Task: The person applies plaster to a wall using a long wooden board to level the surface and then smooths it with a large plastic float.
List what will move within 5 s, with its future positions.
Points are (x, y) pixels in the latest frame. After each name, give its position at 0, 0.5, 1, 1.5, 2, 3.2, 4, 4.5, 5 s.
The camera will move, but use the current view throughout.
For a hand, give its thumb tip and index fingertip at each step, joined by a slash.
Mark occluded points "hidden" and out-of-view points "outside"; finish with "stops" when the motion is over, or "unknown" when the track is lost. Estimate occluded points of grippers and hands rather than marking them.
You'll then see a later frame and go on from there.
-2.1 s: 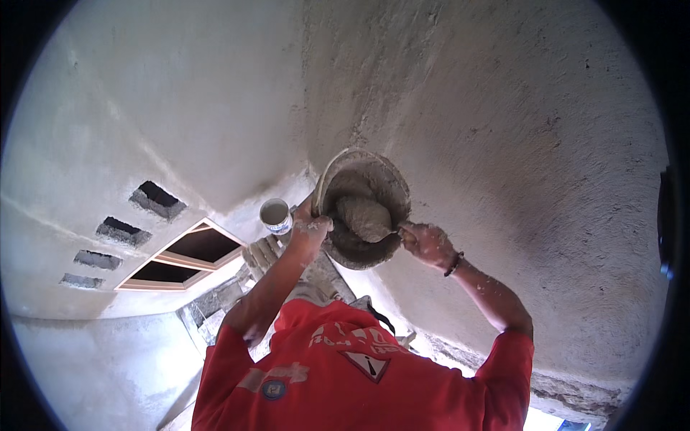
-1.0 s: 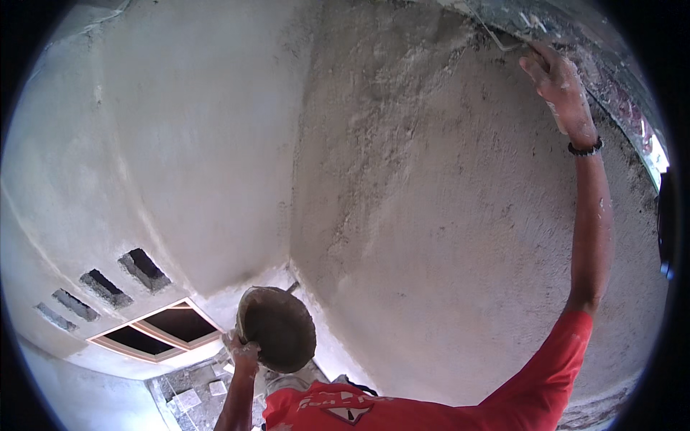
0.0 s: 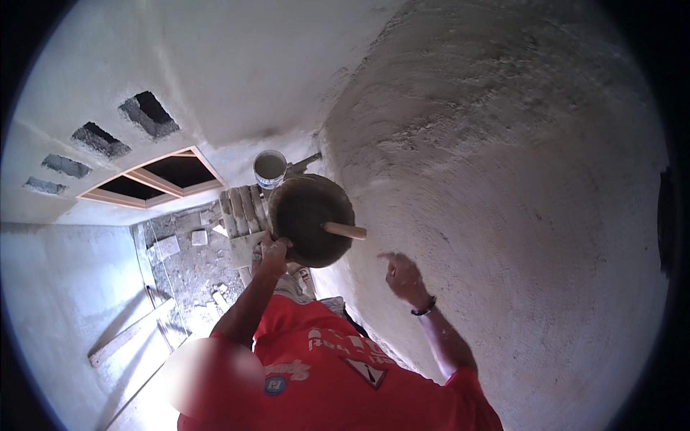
dark mortar bucket: (310, 221) (268, 217) (255, 206) (245, 209) stops
wooden-handled trowel: (330, 227) (280, 211) (264, 196) (254, 198) stops
long wooden board: hidden hidden hidden (389, 394) (389, 394) (383, 413) (397, 403) (414, 342) (391, 280)
left hand: (289, 243)/(283, 228) (259, 235)/(250, 228) (250, 225)/(251, 226) (246, 234)/(238, 228) (259, 208)/(252, 208) (271, 194)/(271, 187) (358, 298)/(342, 296) (372, 260)/(371, 263) (361, 220)/(361, 220)
right hand: (392, 272)/(381, 259) (368, 339)/(368, 338) (365, 351)/(362, 353) (337, 346)/(337, 346) (331, 346)/(333, 342) (403, 424)/(401, 429) outside outside (441, 388)/(453, 395)

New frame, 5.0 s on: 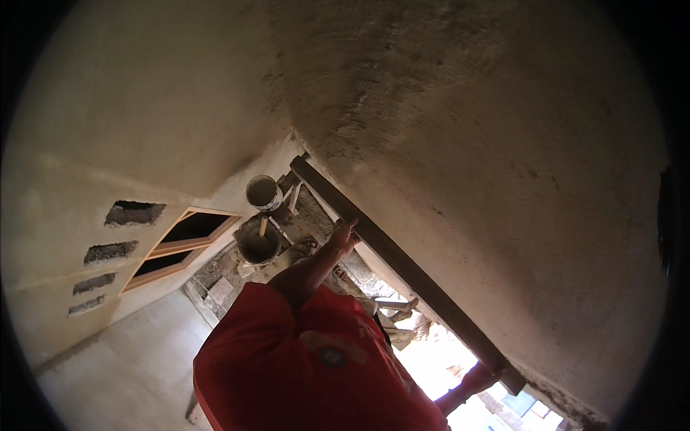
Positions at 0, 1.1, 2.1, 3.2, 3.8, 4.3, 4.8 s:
long wooden board: (404, 269) (376, 222) (390, 195) (469, 191) (440, 278) (389, 315) (279, 221)
left hand: (355, 217)/(356, 215) (345, 189)/(347, 190) (355, 158)/(355, 166) (464, 175)/(449, 182) (397, 232)/(394, 238) (306, 252)/(317, 241) (256, 251)/(262, 232)
right hand: (492, 360)/(505, 364) (427, 291)/(434, 290) (478, 320)/(472, 311) (516, 355)/(512, 344) (537, 406)/(542, 388) (574, 422)/(596, 389) (291, 271)/(283, 249)

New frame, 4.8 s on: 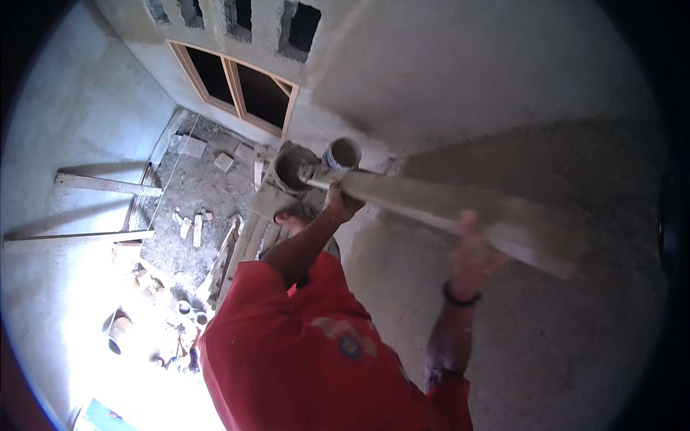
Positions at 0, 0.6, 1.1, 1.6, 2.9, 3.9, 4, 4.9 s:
long wooden board: (420, 201) (417, 302) (409, 291) (418, 272) (472, 273) (537, 311) (521, 315) (440, 286)
left hand: (338, 179)/(360, 179) (363, 207)/(370, 214) (416, 238)/(409, 241) (425, 226)/(412, 229) (493, 233)/(480, 231) (572, 292)/(565, 279) (553, 291)/(547, 276) (367, 195)/(382, 200)
right hand: (493, 248)/(523, 242) (472, 406)/(495, 392) (390, 417)/(390, 409) (389, 384)/(388, 377) (396, 408)/(395, 411) outside outside outside/(564, 416)

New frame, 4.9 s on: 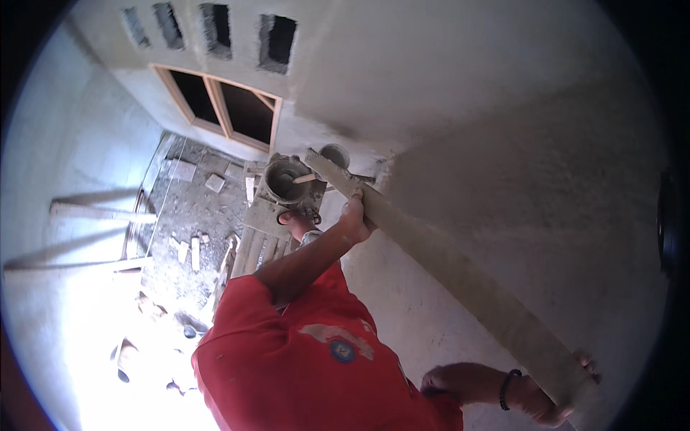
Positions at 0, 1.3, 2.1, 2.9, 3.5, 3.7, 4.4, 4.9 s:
long wooden board: (442, 264) (433, 282) (404, 259) (431, 254) (464, 255) (468, 253) (451, 247) (483, 243)
left hand: (357, 191)/(372, 194) (441, 235)/(431, 237) (412, 217)/(401, 221) (452, 218)/(437, 222) (479, 225)/(464, 227) (481, 223)/(466, 225) (460, 203)/(452, 210) (490, 203)/(484, 207)
right hand: (571, 401)/(595, 371) (403, 416)/outside (378, 371)/(385, 384) (382, 389)/(384, 407) (409, 408)/(414, 416) (413, 394)/(429, 403) (411, 377)/(424, 382) (440, 393)/(453, 399)

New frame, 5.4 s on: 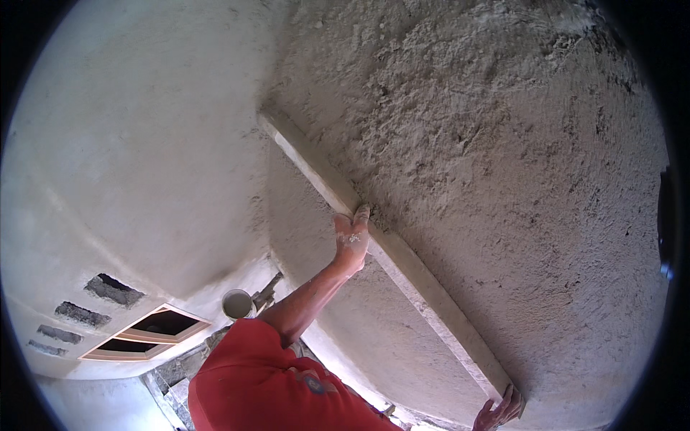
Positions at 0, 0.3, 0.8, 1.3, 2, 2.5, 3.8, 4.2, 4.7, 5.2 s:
long wooden board: (396, 255) (396, 271) (405, 272) (422, 273) (437, 269) (477, 269) (410, 393) (332, 384) (284, 333) (386, 374)
left hand: (363, 209)/(362, 220) (356, 217)/(352, 220) (360, 215)/(356, 223) (383, 217)/(373, 223) (386, 202)/(380, 206) (439, 209)/(430, 226) (302, 331)/(312, 324) (249, 346)/(262, 333) (247, 349)/(250, 340) (279, 326)/(287, 321)
right hand: (495, 396)/(514, 384) (491, 397)/(508, 386) (503, 397)/(519, 390) (517, 402)/(535, 389) (528, 400)/(544, 391) (548, 408)/(566, 398) outside/(592, 406) (557, 422)/(577, 385) (313, 372)/(289, 346) (529, 406)/(531, 388)

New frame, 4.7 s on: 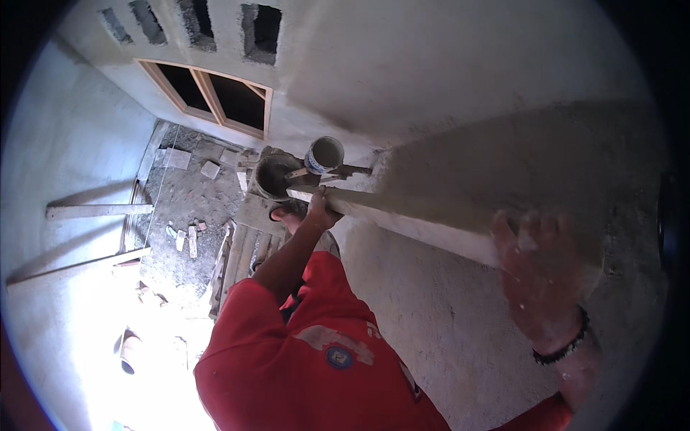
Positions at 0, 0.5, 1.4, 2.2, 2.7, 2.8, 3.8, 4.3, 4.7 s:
long wooden board: (426, 221) (447, 324) (456, 281) (535, 280) (541, 286) (545, 288) (576, 331) (578, 358) (576, 370)
left hand: (328, 193)/(336, 189) (387, 208)/(392, 211) (468, 228)/(458, 229) (550, 233)/(542, 226) (557, 231)/(553, 226) (560, 231)/(556, 226) (604, 273)/(592, 261) (611, 311)/(603, 293) (610, 330)/(602, 296)
right hand: (516, 275)/(515, 244) outside/(510, 420) (407, 402)/(419, 404) (456, 429)/outside outside outside outside outside outside

